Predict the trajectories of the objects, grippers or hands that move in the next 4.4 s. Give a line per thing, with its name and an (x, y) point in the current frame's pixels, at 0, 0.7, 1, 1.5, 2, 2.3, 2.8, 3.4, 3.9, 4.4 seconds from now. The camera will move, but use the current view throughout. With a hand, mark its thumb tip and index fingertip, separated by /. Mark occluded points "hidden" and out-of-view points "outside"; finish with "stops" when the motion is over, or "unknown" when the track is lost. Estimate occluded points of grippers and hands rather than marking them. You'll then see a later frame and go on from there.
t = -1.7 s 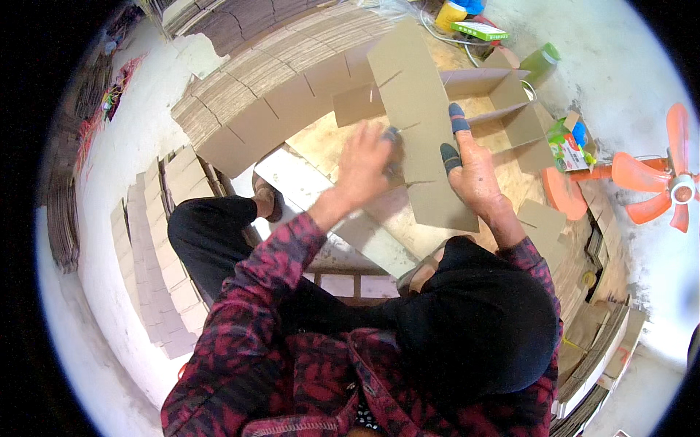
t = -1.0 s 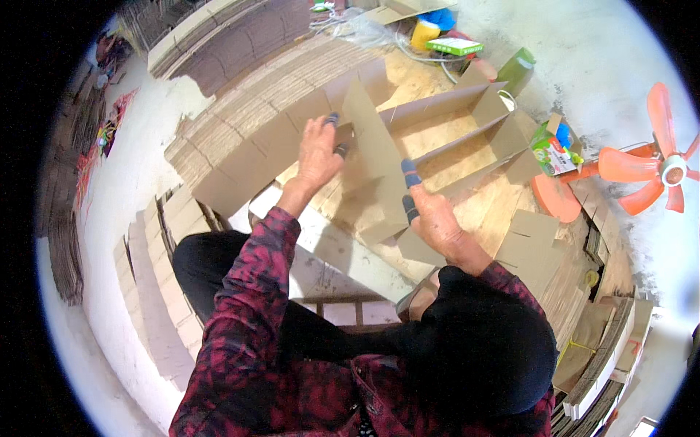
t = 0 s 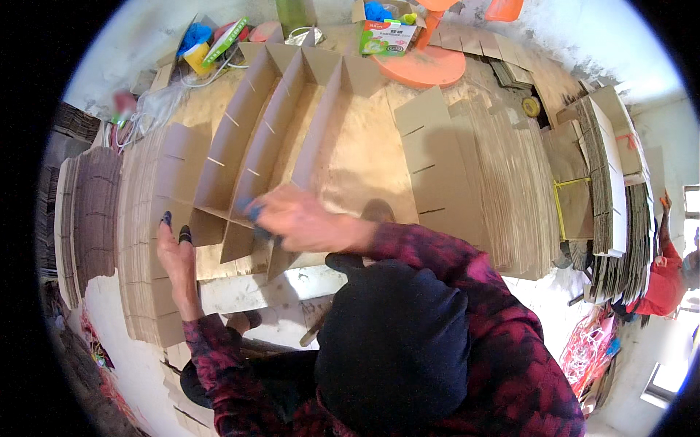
cardboard divider grid: (273, 147) (255, 192) (241, 217) (234, 261) (237, 255) (241, 257) (242, 255) (257, 209) (264, 202) (252, 221)
short slotted cardboard strip: (232, 217) (215, 275) (216, 280) (215, 280) (216, 279) (218, 281) (218, 280) (221, 275) (215, 292) (218, 304)
short slotted cardboard strip: (435, 164) (492, 124) (346, 96) (220, 213) (222, 216) (224, 225) (227, 224) (253, 228) (229, 247) (229, 256)
short slotted cardboard strip: hidden hidden hidden hidden hidden hidden hidden (441, 171) (442, 164) (357, 120)
left hand: (182, 229)/(171, 215) (273, 293)/(270, 284) (272, 276)/(268, 267) (276, 276)/(273, 271) (278, 277)/(275, 272) (281, 277)/(278, 271) (283, 279)/(278, 272) (290, 278)/(282, 268) (290, 243)/(283, 238) (287, 259)/(284, 254)
right hand: (274, 232)/(263, 215) (516, 198)/(521, 190) (439, 155)/(441, 149) (314, 204)/(273, 177) (327, 215)/(272, 198) (330, 215)/(270, 200) (330, 232)/(277, 208) (328, 241)/(315, 234) (470, 211)/(487, 184) (428, 149)/(429, 115)

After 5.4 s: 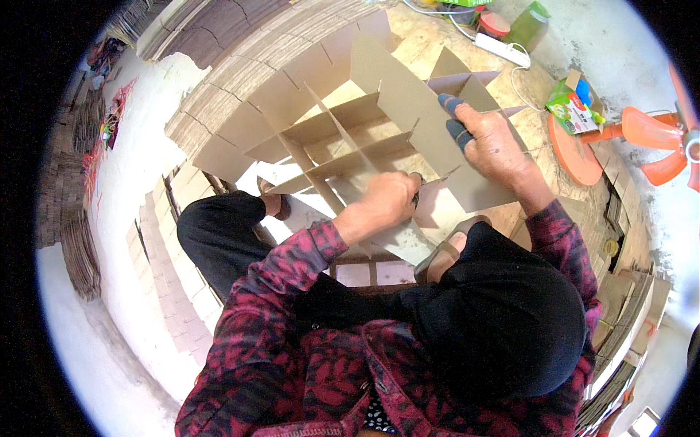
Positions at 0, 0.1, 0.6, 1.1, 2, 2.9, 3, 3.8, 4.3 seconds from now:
cardboard divider grid: (372, 147) (379, 147) (406, 150) (411, 148) (396, 142) (412, 143) (414, 143) (427, 200) (158, 161)
short slotted cardboard strip: (348, 140) (352, 141) (343, 161) (343, 158) (347, 155) (355, 158) (355, 156) hidden hidden
short slotted cardboard strip: (421, 120) (412, 122) (401, 146) (403, 142) (398, 132) (409, 139) (411, 138) hidden hidden
short slotted cardboard strip: hidden hidden (552, 233) (565, 251) (504, 118) (453, 124) (456, 123) hidden hidden
left hand: (410, 200)/(407, 192) (410, 199)/(407, 192) (377, 211)/(382, 201) (378, 209)/(386, 199) (443, 193)/(443, 185) (436, 198)/(446, 185) (428, 204)/(442, 188) (339, 195)/(354, 188) (148, 203)/(124, 194)
right hand: (459, 127)/(448, 106) (449, 140)/(440, 123) (530, 263)/(548, 244) (555, 286)/(560, 288) (532, 117)/(526, 86) (474, 149)/(466, 136) (476, 145)/(470, 132) (514, 303)/(538, 285) (546, 295)/(560, 286)

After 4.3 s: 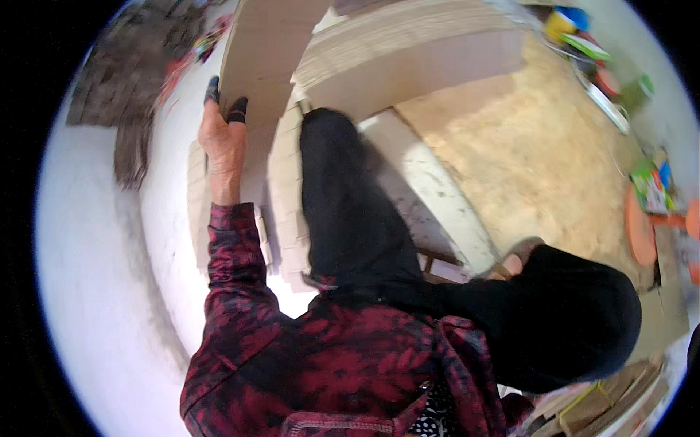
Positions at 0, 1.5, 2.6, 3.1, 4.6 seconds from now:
short slotted cardboard strip: hidden (584, 91) (583, 89) (560, 100) (573, 90)
long slotted cardboard strip: hidden (460, 72) (489, 117) (502, 145) (511, 156)
long slotted cardboard strip: hidden hidden (429, 74) (429, 74) (495, 141)
left hand: (241, 105)/(220, 87) (448, 62)/(452, 58) (524, 119)/(528, 115) (544, 138)/(543, 130) (528, 122)/(531, 115)
right hand: (575, 345)/(590, 341) (590, 165)/(610, 129) (581, 153)/(605, 116) (566, 161)/(578, 132) (578, 169)/(588, 126)

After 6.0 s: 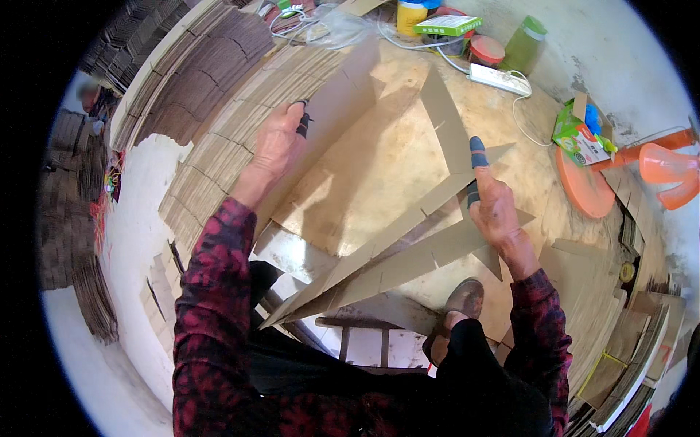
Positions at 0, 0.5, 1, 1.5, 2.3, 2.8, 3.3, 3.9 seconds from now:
short slotted cardboard strip: (457, 158) (464, 156) (443, 157) (503, 123) (536, 149) stops
long slotted cardboard strip: (405, 265) (406, 272) (407, 278) (446, 235) (454, 251) (437, 258) (422, 279) (407, 278)
long slotted cardboard strip: (388, 235) (390, 240) (391, 237) (436, 203) (333, 314) stops
long slotted cardboard strip: (323, 120) (367, 155) (374, 147) (384, 152) (382, 219) stops
short slotted cardboard strip: hidden hidden hidden hidden (577, 288) (555, 187) (509, 163) (434, 204)
left hand: (309, 133)/(314, 126) (347, 167)/(352, 159) (371, 151)/(373, 144) (357, 268)/(369, 239) (358, 298)/(361, 288) (385, 276)/(388, 265) (382, 297)/(383, 290) (379, 292)/(381, 286)
right hand: (480, 196)/(481, 144) (485, 204)/(483, 154) (469, 201)/(457, 160) (522, 133)/(517, 123) (548, 366)/(559, 362) (557, 282)/(556, 273) (546, 232)/(542, 214) (476, 280)/(484, 233)

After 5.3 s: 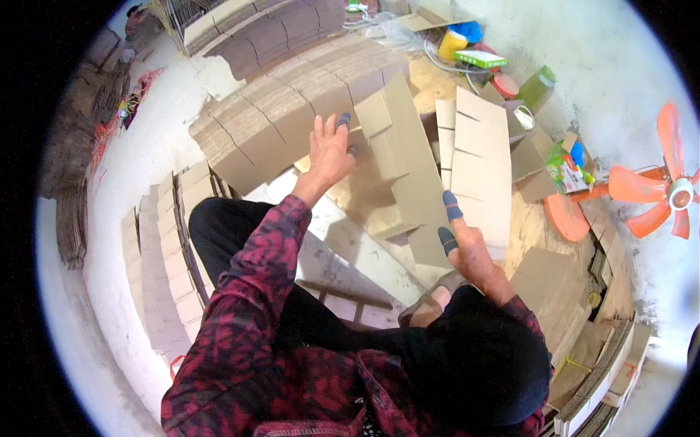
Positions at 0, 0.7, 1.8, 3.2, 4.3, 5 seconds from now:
long slotted cardboard strip: (399, 232) (399, 232) (409, 230) (416, 235) (389, 242) (384, 249)
long slotted cardboard strip: (355, 147) (359, 148) (376, 154) stops
short slotted cardboard strip: (407, 169) (392, 167) (380, 168) (297, 223) stops
short slotted cardboard strip: (481, 164) (481, 164) (481, 164) (476, 156) (361, 180) (357, 189)
left hand: (345, 153)/(344, 130) (343, 156)/(346, 148) (385, 235)/(388, 222) (366, 247)/(363, 242) (372, 263)/(372, 249) (362, 264)/(367, 250)
right hand: (449, 237)/(450, 196) (446, 240)/(437, 214) (436, 217)/(428, 204) (514, 183)/(515, 163) (439, 214)/(419, 180) (420, 231)/(398, 203)

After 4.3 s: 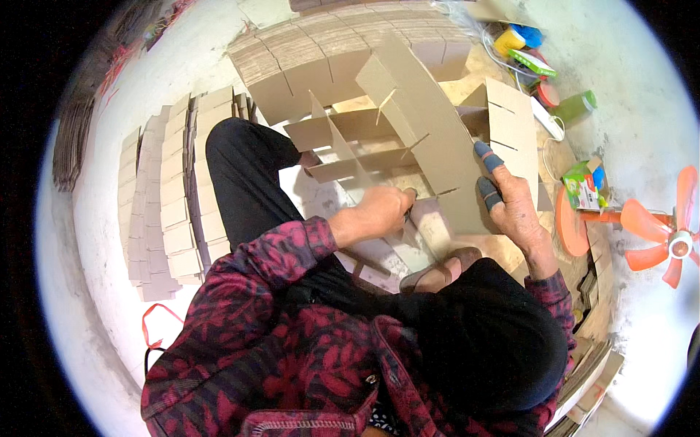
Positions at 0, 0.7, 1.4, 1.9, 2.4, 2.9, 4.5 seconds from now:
long slotted cardboard strip: (427, 202) (422, 207) (410, 207) (410, 207) (410, 207) hidden (461, 219)
long slotted cardboard strip: (361, 123) (361, 123) (372, 121) (379, 121) (384, 106) (412, 117) (412, 117)
short slotted cardboard strip: (432, 131) (417, 138) (406, 140) (405, 155) (414, 145) (403, 146) hidden
short slotted cardboard strip: (514, 142) (514, 142) (514, 142) (514, 142) (514, 142) (514, 142) (536, 186)
left hand: (399, 220)/(402, 206) (389, 219)/(397, 206) (347, 131)/(353, 122) (354, 124)/(358, 114) (368, 111)/(377, 103) (393, 217)/(401, 207) (425, 218)/(431, 210)
right hand: (489, 186)/(480, 149) (461, 198)/(449, 166) (452, 208)/(446, 171) (459, 211)/(441, 179) (450, 198)/(444, 183) (442, 202)/(437, 188) (535, 225)/(550, 194)

